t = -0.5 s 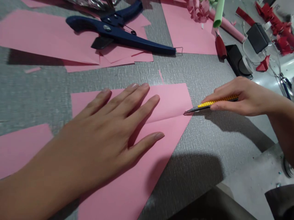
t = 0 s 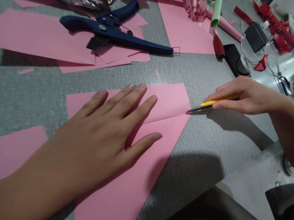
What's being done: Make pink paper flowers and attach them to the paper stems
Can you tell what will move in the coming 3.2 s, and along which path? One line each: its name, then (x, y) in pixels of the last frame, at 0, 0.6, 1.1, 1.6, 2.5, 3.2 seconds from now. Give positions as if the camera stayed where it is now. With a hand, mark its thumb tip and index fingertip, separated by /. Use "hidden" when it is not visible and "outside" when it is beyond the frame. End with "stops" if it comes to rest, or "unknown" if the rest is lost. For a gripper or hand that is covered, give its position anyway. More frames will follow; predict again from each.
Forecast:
yellow utility knife: (213, 104) (217, 103) (219, 103) (230, 95) (220, 112) (217, 123)
creased tapered pink paper sheet: (123, 152) (125, 151) (125, 152) (131, 153) (176, 124) (187, 139)
left hand: (153, 130)/(156, 99) (154, 131)/(155, 99) (155, 133)/(160, 99) (159, 137)/(163, 104) (181, 168)/(176, 137) (165, 163)/(169, 123)
right hand: (213, 109)/(204, 109) (217, 108)/(207, 107) (218, 108)/(208, 107) (230, 98)/(220, 94) (219, 117)/(208, 108) (218, 126)/(203, 124)

